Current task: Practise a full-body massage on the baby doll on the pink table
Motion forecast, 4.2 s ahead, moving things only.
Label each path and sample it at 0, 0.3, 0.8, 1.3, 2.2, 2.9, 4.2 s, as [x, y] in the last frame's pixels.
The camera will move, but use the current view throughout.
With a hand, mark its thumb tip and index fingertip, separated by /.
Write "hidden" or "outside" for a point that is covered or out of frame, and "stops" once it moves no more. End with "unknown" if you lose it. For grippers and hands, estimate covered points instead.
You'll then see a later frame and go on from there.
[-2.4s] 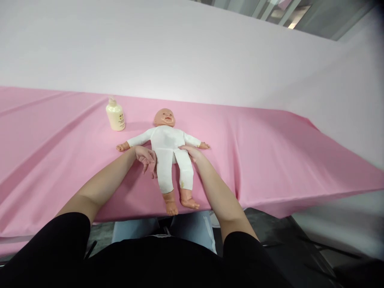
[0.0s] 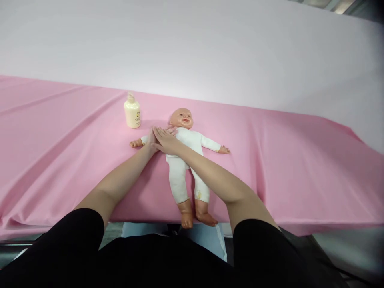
baby doll in white bodysuit: [186, 155] [186, 155] [182, 150] [181, 149] stops
left hand: [160, 122]/[171, 121] [158, 122]/[172, 125] [182, 123]/[179, 113] [182, 122]/[178, 112] [178, 118]/[176, 110] stops
right hand: [151, 145]/[152, 129] [170, 128]/[172, 115] [182, 122]/[184, 113] [183, 119]/[185, 111] [185, 120]/[181, 115] [184, 118]/[185, 110] [188, 117]/[184, 110]

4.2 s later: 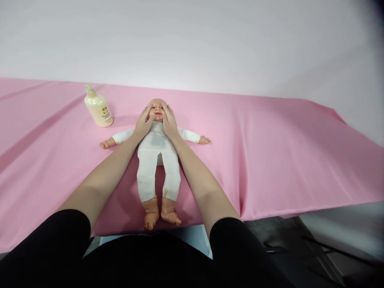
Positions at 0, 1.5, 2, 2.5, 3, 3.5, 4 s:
left hand: [156, 114]/[152, 105] [149, 111]/[151, 105] [152, 112]/[152, 105] [151, 114]/[151, 106] [156, 115]/[151, 106] [148, 111]/[151, 106] [158, 117]/[150, 106]

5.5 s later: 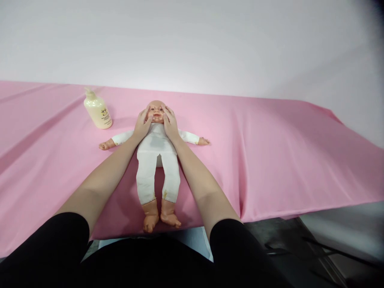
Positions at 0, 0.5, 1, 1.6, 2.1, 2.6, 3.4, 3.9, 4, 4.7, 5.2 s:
left hand: [152, 115]/[150, 107] [146, 113]/[149, 107] [149, 115]/[152, 108] [152, 115]/[150, 108] [156, 119]/[149, 107] [154, 115]/[149, 108] [149, 113]/[149, 108] [157, 120]/[149, 107] [158, 121]/[149, 107] [154, 120]/[149, 108] [150, 115]/[149, 108]
right hand: [164, 112]/[160, 107] [166, 111]/[164, 107] [167, 111]/[164, 107] [166, 112]/[164, 106] [159, 114]/[164, 106] [166, 111]/[164, 106] [167, 111]/[164, 106] [162, 117]/[165, 107] [161, 119]/[165, 107] [163, 114]/[164, 107] [167, 111]/[164, 107]

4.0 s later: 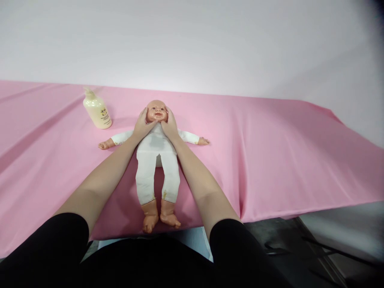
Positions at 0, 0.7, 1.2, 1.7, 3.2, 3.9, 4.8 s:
left hand: [158, 121]/[149, 107] [153, 120]/[149, 107] [149, 115]/[149, 108] [157, 119]/[149, 107] [149, 117]/[151, 107] [158, 121]/[151, 107] [156, 123]/[150, 107]
right hand: [160, 118]/[164, 107] [163, 114]/[164, 107] [167, 111]/[164, 107] [157, 116]/[164, 106] [165, 114]/[164, 108] [156, 117]/[165, 107] [157, 120]/[164, 107]

